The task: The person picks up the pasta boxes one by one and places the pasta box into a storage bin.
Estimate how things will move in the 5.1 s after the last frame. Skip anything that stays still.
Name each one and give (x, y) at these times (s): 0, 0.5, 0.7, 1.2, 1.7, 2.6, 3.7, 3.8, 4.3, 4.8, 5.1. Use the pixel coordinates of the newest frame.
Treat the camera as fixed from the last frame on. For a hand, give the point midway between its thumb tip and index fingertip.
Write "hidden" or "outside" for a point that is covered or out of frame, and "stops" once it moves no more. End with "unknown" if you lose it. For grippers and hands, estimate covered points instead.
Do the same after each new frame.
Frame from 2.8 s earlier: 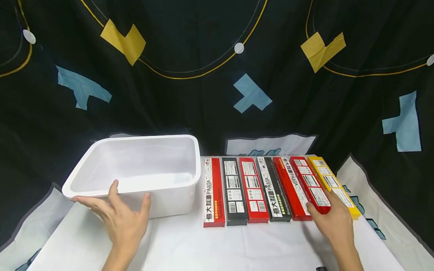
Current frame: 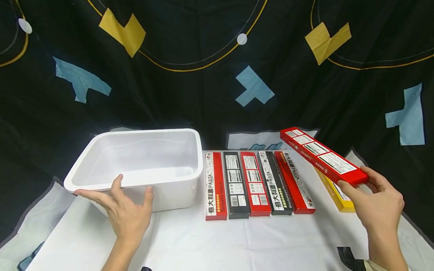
red pasta box with white labels: (321, 156) (294, 141) (282, 139) (264, 138) (244, 132) (195, 127) (156, 152) (156, 155) (153, 161) stops
right hand: (347, 171) (325, 155) (314, 151) (296, 146) (279, 136) (228, 124) (180, 141) (177, 144) (170, 147) (167, 145) (171, 144)

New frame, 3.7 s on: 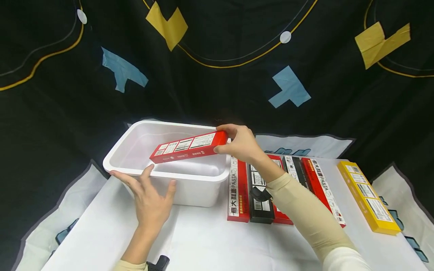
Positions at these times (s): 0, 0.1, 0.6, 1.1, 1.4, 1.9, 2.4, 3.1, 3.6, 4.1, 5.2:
red pasta box with white labels: (189, 147) (187, 150) (183, 155) (179, 153) (181, 153) (182, 168) stops
right hand: (211, 138) (207, 140) (200, 143) (196, 141) (199, 140) (206, 135) (224, 133) (253, 143) (266, 151) (288, 161) (327, 198)

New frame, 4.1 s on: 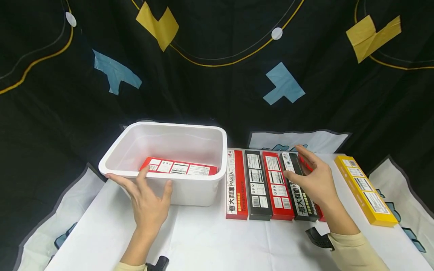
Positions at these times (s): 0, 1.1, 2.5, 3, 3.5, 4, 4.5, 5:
red and white PASTA box: (307, 169) (307, 169) (333, 180) (338, 177) (331, 163) (286, 153) (239, 151) (202, 161)
right hand: (284, 158) (324, 193) (340, 192) (355, 187) (354, 175) (326, 162) (278, 157) (239, 160)

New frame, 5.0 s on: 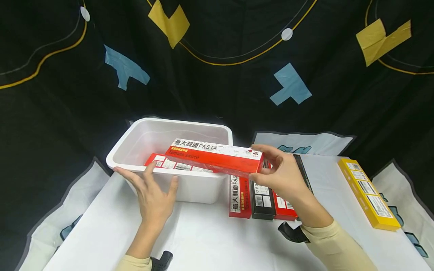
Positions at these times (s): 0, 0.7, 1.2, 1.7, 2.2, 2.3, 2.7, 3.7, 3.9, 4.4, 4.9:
red and white PASTA box: (214, 157) (192, 159) (191, 162) (188, 163) hidden hidden hidden hidden hidden hidden hidden
right hand: (245, 159) (215, 152) (199, 156) (194, 158) (200, 152) (203, 151) (220, 147) (279, 160) (289, 165) (307, 182) (305, 199)

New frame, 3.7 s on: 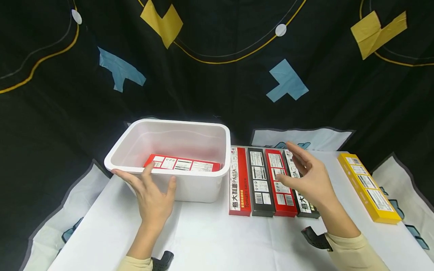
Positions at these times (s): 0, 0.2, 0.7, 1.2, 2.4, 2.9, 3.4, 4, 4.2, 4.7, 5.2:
black and white PASTA box: (302, 187) (302, 187) (302, 187) (302, 187) (308, 176) (319, 176) (325, 168) (311, 146) (299, 143) (270, 133) (232, 130)
right hand: (276, 158) (286, 162) (305, 178) (305, 195) (314, 195) (331, 184) (342, 175) (338, 157) (330, 152) (304, 137) (268, 129)

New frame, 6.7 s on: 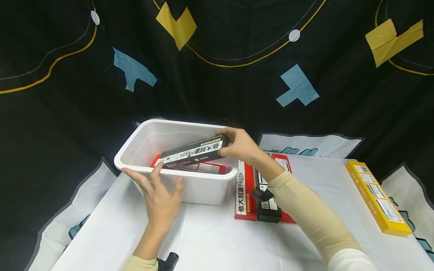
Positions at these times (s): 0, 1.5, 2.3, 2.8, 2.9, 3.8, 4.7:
black and white PASTA box: (193, 153) (191, 162) stops
red pasta box with white labels: (282, 165) (282, 165) (282, 165) (288, 184) (287, 184) (288, 184) (308, 175)
right hand: (212, 142) (277, 156) (291, 190) (284, 200) (283, 201) (285, 206) (321, 181)

